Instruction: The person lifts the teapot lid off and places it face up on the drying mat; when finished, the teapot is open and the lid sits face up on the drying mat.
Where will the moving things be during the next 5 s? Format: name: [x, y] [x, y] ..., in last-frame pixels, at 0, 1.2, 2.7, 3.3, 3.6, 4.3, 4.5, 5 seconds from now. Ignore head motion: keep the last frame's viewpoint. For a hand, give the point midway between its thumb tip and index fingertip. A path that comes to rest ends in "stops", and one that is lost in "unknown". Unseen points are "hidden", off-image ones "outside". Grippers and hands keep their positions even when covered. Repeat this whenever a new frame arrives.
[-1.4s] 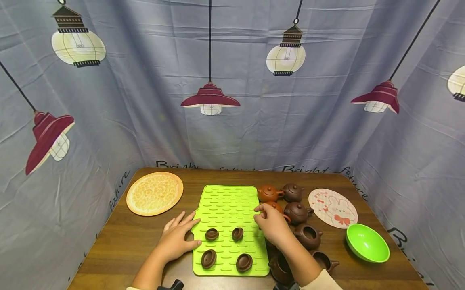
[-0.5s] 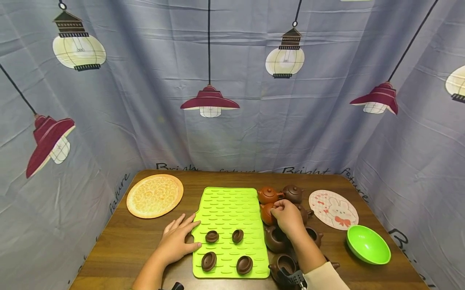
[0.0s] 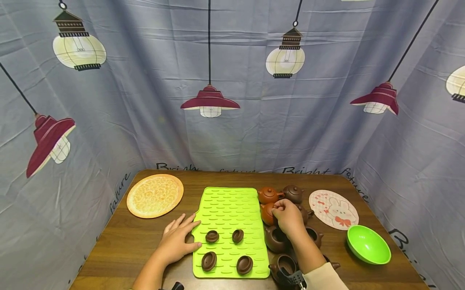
orange-red clay teapot lid: [273, 208] [273, 203] [226, 208] [216, 214] [214, 215] stops
right hand: [279, 210] [279, 204] [230, 209] [220, 216] [218, 218] [218, 220] [221, 220] [229, 214]

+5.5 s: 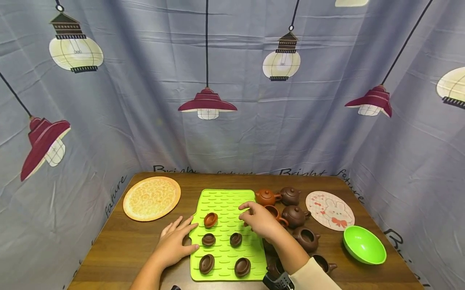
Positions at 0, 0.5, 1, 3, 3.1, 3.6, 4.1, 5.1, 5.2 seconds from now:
dark brown clay teapot lid: [294, 211] hidden hidden [295, 204] [293, 205] [283, 203] [267, 202] [238, 210] [237, 212]
right hand: [243, 213] [268, 202] [292, 199] [299, 207] [297, 208] [286, 206] [270, 204] [245, 213] [244, 215]

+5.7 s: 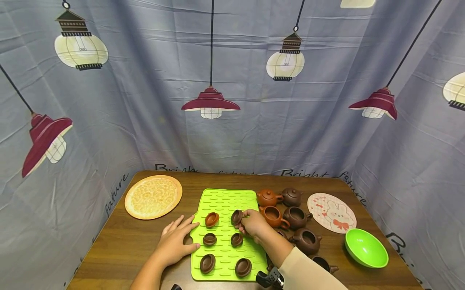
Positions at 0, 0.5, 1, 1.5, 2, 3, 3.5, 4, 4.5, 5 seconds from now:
right hand: [245, 220] [244, 218] [246, 218] [251, 213] [264, 196] [270, 191] [272, 195] [273, 193] [276, 190] [271, 191]

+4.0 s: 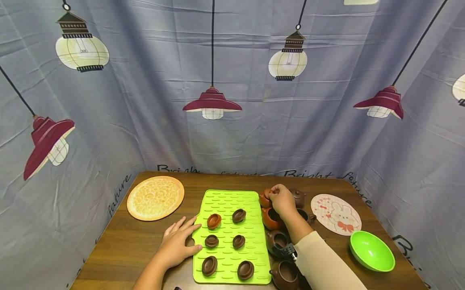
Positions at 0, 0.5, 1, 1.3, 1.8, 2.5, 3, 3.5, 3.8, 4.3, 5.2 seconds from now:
small orange-red clay teapot lid: [269, 193] [269, 191] [267, 190] [264, 190] [249, 192] [224, 193] [216, 202] stops
right hand: [276, 194] [279, 192] [273, 192] [268, 191] [253, 192] [229, 194] [222, 203] [222, 204] [224, 201] [230, 197] [278, 191]

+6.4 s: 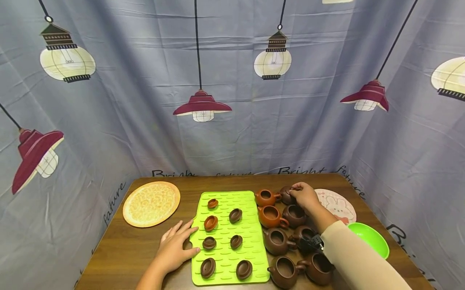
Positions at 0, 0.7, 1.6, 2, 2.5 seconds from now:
small dark brown clay teapot lid: [290, 192] [291, 191] [299, 183] [293, 182] [266, 182]
right hand: [296, 190] [298, 189] [301, 185] [296, 184] [270, 183]

